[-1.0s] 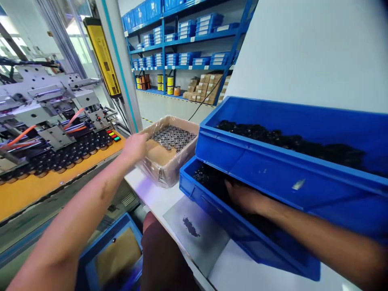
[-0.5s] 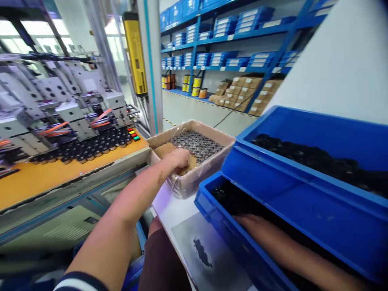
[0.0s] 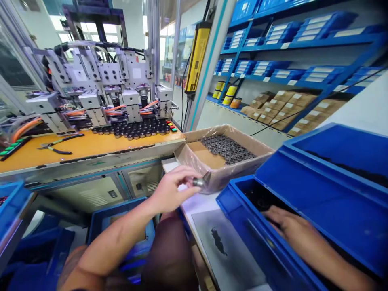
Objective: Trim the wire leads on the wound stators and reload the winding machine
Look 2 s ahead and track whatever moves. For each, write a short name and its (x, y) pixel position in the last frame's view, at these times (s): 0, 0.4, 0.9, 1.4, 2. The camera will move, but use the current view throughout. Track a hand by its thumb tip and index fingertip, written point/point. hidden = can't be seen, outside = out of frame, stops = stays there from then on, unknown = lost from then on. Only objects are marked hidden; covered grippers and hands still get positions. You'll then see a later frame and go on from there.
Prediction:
small silver metal stator core: (198, 182) (175, 231) (200, 243) (195, 241) (196, 243)
small black plastic end cap: hidden (202, 223) (209, 248) (205, 247) (204, 249)
left hand: (201, 187)/(203, 177) (178, 243)/(180, 226) (207, 260)/(205, 233) (202, 260)/(199, 230) (205, 262)/(201, 232)

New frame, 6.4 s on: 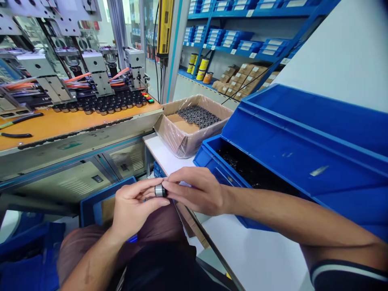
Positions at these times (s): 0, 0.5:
small silver metal stator core: (159, 191) (159, 202)
left hand: (170, 202)/(162, 179) (167, 209)/(164, 191)
right hand: (169, 191)/(165, 189) (167, 201)/(161, 198)

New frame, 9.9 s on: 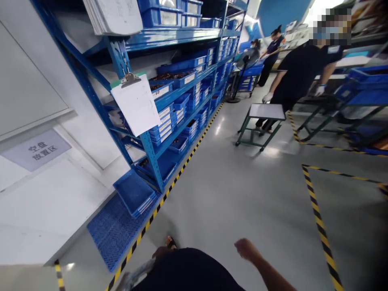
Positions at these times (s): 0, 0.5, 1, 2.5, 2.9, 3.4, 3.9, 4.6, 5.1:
green clipboard with paper forms: (136, 103) (135, 98) (140, 95) (154, 87) (154, 87) (153, 88) (153, 86) (154, 87) (153, 89)

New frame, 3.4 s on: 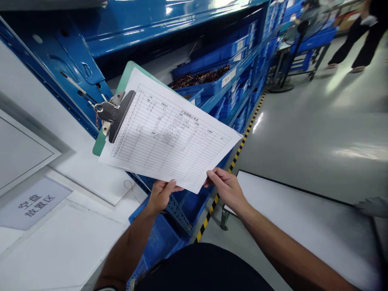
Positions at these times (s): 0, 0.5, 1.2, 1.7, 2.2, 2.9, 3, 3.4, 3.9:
green clipboard with paper forms: (166, 131) (165, 124) (166, 128) (165, 131) (165, 131) (165, 131) (166, 131) (164, 130) (143, 140)
left hand: (176, 180)/(179, 191) (176, 179)/(181, 180) (175, 180)/(181, 183) (175, 180)/(181, 181) (174, 181)/(180, 184) (175, 181)/(180, 181) (175, 182)/(181, 181) (173, 182)/(178, 182) (154, 186)/(158, 186)
right hand: (208, 170)/(206, 180) (209, 171)/(208, 179) (209, 171)/(207, 181) (207, 175)/(205, 182) (207, 176)/(205, 185) (208, 176)/(206, 184) (209, 176)/(206, 185) (207, 179)/(203, 186) (195, 236)/(200, 247)

